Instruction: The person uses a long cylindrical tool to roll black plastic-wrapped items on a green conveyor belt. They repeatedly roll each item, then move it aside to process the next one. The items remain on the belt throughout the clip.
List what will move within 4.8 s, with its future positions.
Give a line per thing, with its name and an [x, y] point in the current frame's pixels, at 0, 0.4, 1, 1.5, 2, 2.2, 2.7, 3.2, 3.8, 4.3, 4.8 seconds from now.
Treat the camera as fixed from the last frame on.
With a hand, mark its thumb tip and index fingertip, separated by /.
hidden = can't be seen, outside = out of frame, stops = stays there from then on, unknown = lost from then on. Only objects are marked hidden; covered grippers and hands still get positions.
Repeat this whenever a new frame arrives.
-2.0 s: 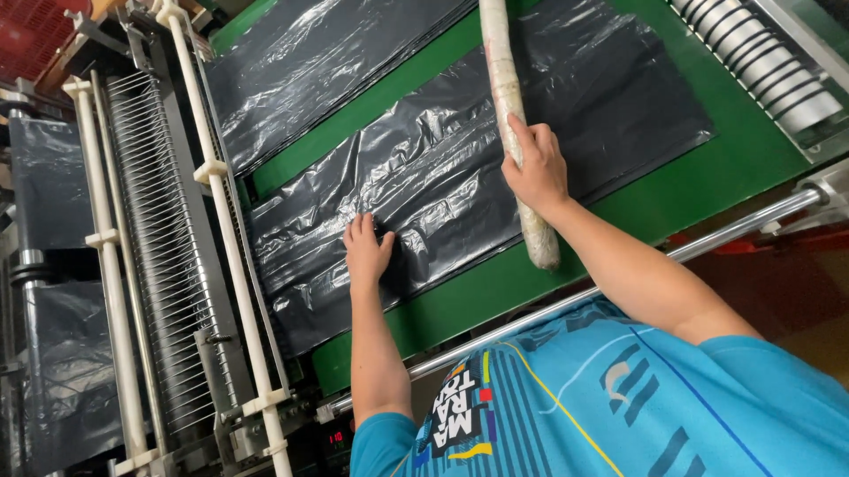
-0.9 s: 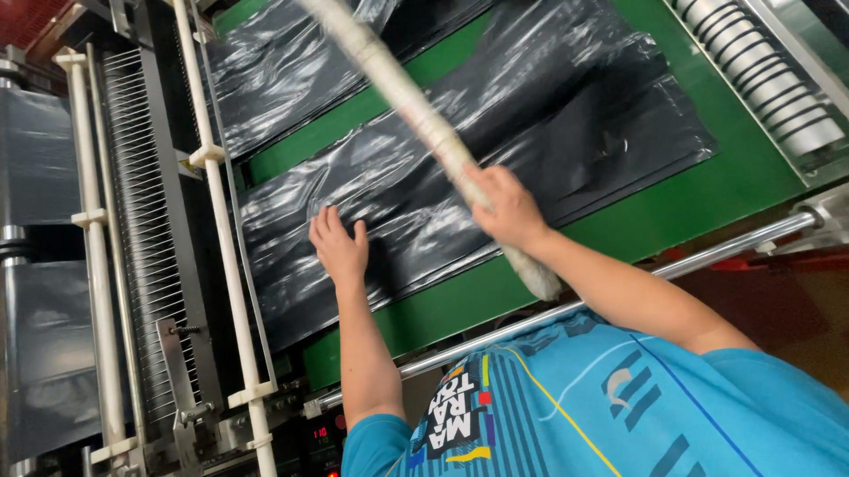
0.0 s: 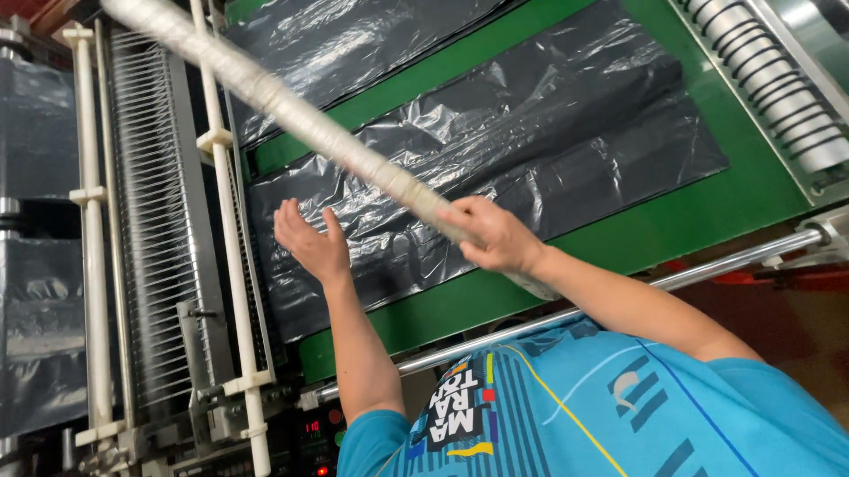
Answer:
long whitish plastic-wrapped rod: [332, 140] [288, 208] [523, 109] [404, 140] [275, 228] [333, 161] [511, 104] [400, 140] [332, 160] [525, 101] [505, 42]
left hand: [328, 211]/[293, 200] [315, 234]/[282, 217] [429, 232]/[413, 204] [355, 213]/[327, 195] [323, 221]/[291, 209] [344, 222]/[314, 209] [407, 230]/[383, 206] [356, 211]/[327, 194] [351, 220]/[318, 206] [411, 233]/[390, 209] [417, 235]/[397, 214]
right hand: [457, 244]/[438, 215] [447, 278]/[417, 256] [520, 169]/[525, 128] [466, 228]/[453, 192] [437, 287]/[408, 268] [445, 254]/[425, 224] [512, 167]/[516, 127] [458, 231]/[445, 192] [446, 254]/[426, 223] [519, 161]/[527, 122] [511, 94]/[519, 57]

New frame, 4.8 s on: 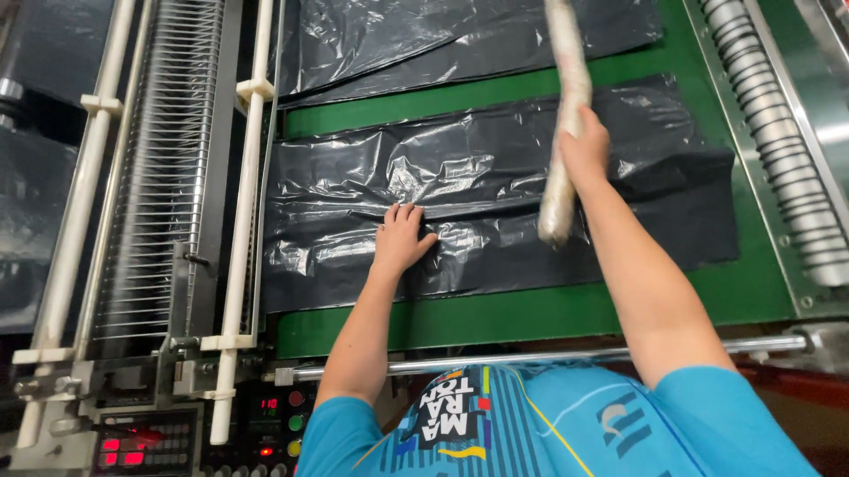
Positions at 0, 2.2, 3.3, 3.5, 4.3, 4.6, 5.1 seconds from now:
long whitish plastic-wrapped rod: [574, 86] [430, 164] [364, 143] [338, 137] [349, 227] [307, 209] [310, 215]
left hand: [435, 238]/[421, 212] [427, 234]/[417, 186] [367, 198]/[353, 158] [351, 182]/[328, 150] [350, 221]/[345, 181] [328, 234]/[301, 205] [336, 242]/[290, 204]
right hand: [564, 134]/[581, 104] [811, 372]/outside [537, 233]/[539, 196] [562, 257]/[567, 234] outside outside unknown

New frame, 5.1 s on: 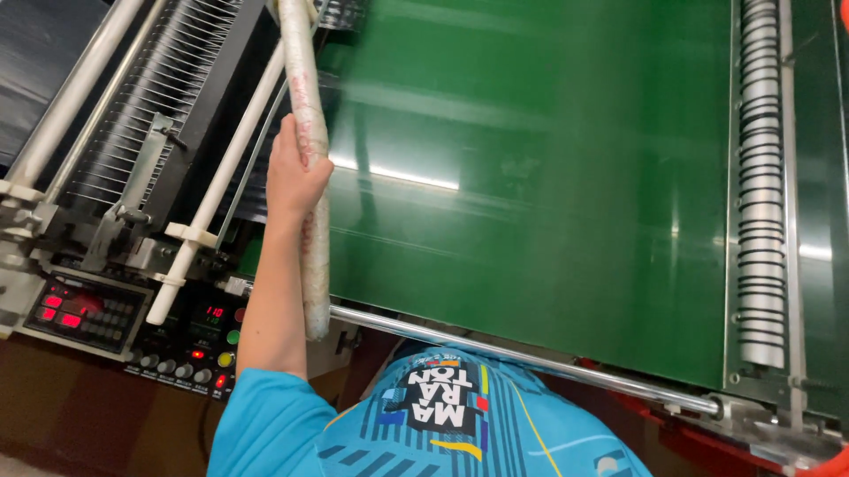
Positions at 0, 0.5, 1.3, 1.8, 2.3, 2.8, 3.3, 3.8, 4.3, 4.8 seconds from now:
long whitish plastic-wrapped rod: [310, 133] [516, 125] [528, 133] [369, 132] [301, 113] [557, 161] [536, 149] [405, 129] [533, 146] [616, 165]
left hand: [327, 167]/[295, 116] [513, 179]/[504, 140] [526, 147]/[530, 117] [375, 150]/[372, 108] [315, 135]/[285, 88] [552, 194]/[546, 153] [541, 167]/[532, 128] [397, 140]/[384, 111] [409, 179]/[396, 155] [440, 207]/[429, 172]

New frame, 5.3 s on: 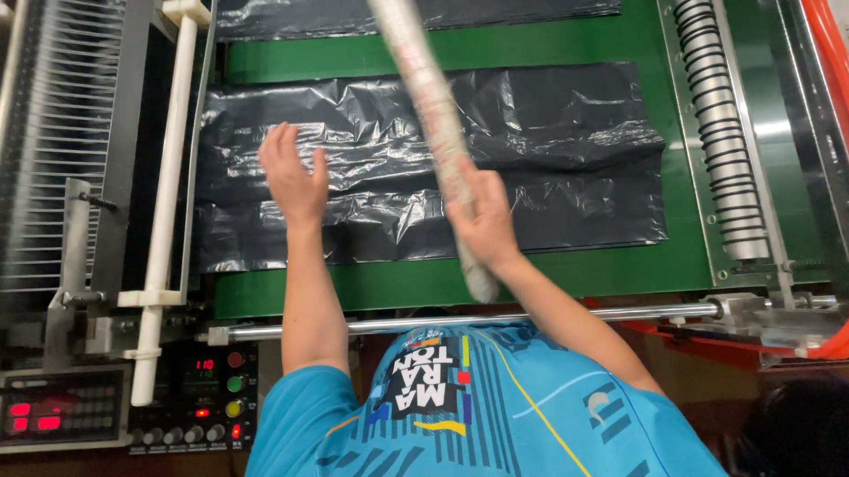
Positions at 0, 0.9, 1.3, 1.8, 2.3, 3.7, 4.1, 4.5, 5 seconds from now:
long whitish plastic-wrapped rod: [438, 117] [564, 92] [465, 104] [312, 127] [562, 105] [457, 104] [584, 96] [500, 103] [271, 146]
left hand: [321, 149]/[298, 127] [388, 189]/[370, 160] [357, 159]/[335, 132] [319, 153]/[293, 133] [369, 184]/[346, 157] [340, 165]/[320, 144] [376, 190]/[356, 160] [345, 162]/[322, 135] [283, 152]/[265, 135]
right hand: [450, 207]/[459, 162] [546, 173]/[565, 137] [473, 199]/[485, 155] [406, 243]/[399, 205] [543, 174]/[562, 141] [476, 199]/[483, 161] [554, 182]/[577, 148] [494, 195]/[508, 156] [386, 257]/[375, 216]

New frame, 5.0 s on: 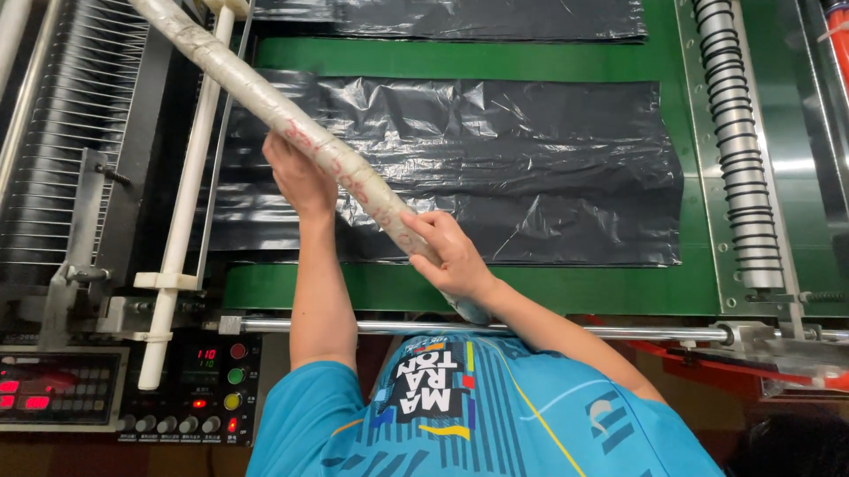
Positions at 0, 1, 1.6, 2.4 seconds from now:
long whitish plastic-wrapped rod: [308, 138] [595, 115] [354, 136] [588, 126]
left hand: [313, 145]/[297, 127] [394, 177]/[375, 147] [323, 144]/[303, 121] [399, 194]/[381, 164]
right hand: [409, 257]/[403, 216] [564, 187]/[592, 153] [422, 251]/[422, 208] [565, 192]/[589, 160]

